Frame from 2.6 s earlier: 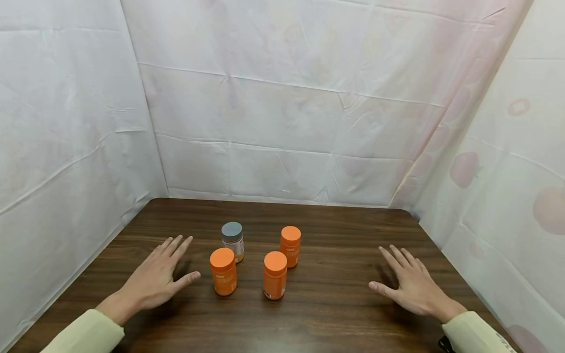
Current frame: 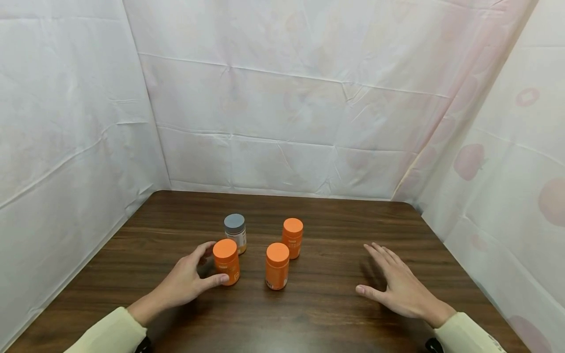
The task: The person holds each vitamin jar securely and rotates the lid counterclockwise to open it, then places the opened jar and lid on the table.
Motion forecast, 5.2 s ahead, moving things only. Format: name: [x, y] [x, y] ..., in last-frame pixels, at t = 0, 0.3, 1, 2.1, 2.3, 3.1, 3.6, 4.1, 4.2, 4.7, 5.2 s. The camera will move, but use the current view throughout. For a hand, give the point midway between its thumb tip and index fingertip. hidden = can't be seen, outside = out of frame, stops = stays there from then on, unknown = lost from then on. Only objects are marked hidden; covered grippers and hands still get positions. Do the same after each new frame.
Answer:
orange vitamin jar: [228, 270] [228, 269] [228, 269] [228, 270] [229, 270] [236, 280] [244, 286] [251, 290] [254, 292] [262, 295] [268, 296]
orange screw lid: [225, 250] [225, 250] [225, 250] [226, 250] [227, 251] [240, 261] [250, 267] [260, 275] [263, 276] [274, 280] [281, 282]
left hand: [220, 261] [223, 261] [227, 261] [231, 267] [232, 266] [242, 277] [251, 285] [259, 292] [261, 293] [270, 299] [276, 302]

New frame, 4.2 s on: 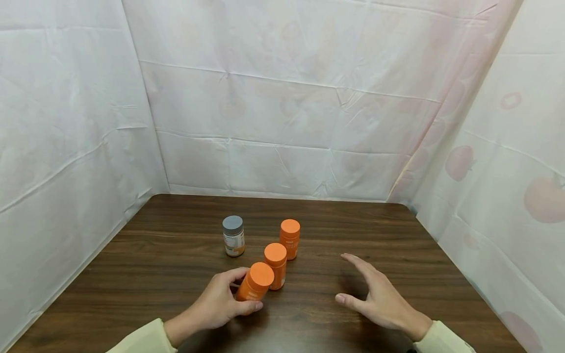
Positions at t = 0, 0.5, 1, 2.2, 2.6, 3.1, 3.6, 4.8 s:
orange vitamin jar: [252, 290] [260, 293] [266, 294] [281, 297] [285, 299] [290, 299] stops
orange screw lid: [261, 275] [272, 279] [278, 281] [295, 286] [301, 289] [306, 290] stops
left hand: [259, 292] [268, 297] [274, 299] [289, 305] [294, 307] stops
right hand: [339, 277] [334, 277] [331, 278] [320, 283] [314, 287] [306, 292] [301, 291] [300, 292]

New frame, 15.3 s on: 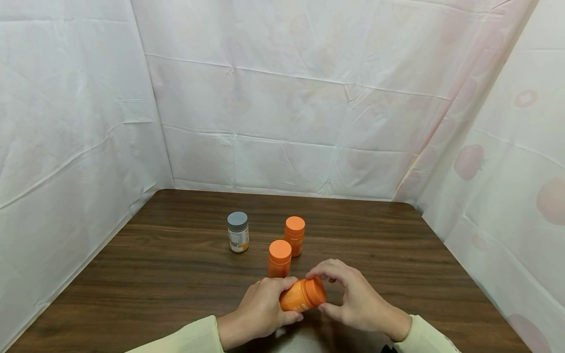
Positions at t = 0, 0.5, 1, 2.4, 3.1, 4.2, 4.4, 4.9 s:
right hand: [311, 295] [309, 284] [310, 290] [311, 297] [309, 284] [311, 296] stops

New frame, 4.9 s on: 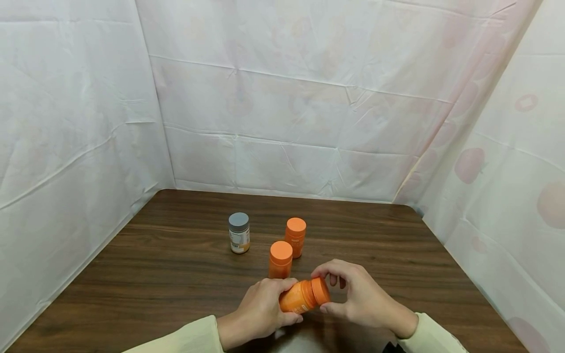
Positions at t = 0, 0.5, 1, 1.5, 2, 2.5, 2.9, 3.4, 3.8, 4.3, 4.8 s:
orange vitamin jar: [297, 298] [296, 297] [295, 296] [293, 295] [288, 295] [284, 293] [280, 291] [276, 290] [270, 285] [261, 274] [252, 267]
orange screw lid: [320, 290] [322, 288] [326, 286] [326, 287] [327, 284] [328, 282] [332, 278] [338, 273] [343, 265] [349, 259] [351, 256]
left hand: [302, 312] [301, 309] [300, 309] [297, 307] [293, 307] [289, 305] [286, 303] [282, 299] [276, 294] [268, 281] [257, 272]
right hand: [315, 297] [317, 296] [321, 293] [322, 292] [324, 289] [324, 287] [330, 283] [339, 278] [344, 269] [350, 263] [353, 259]

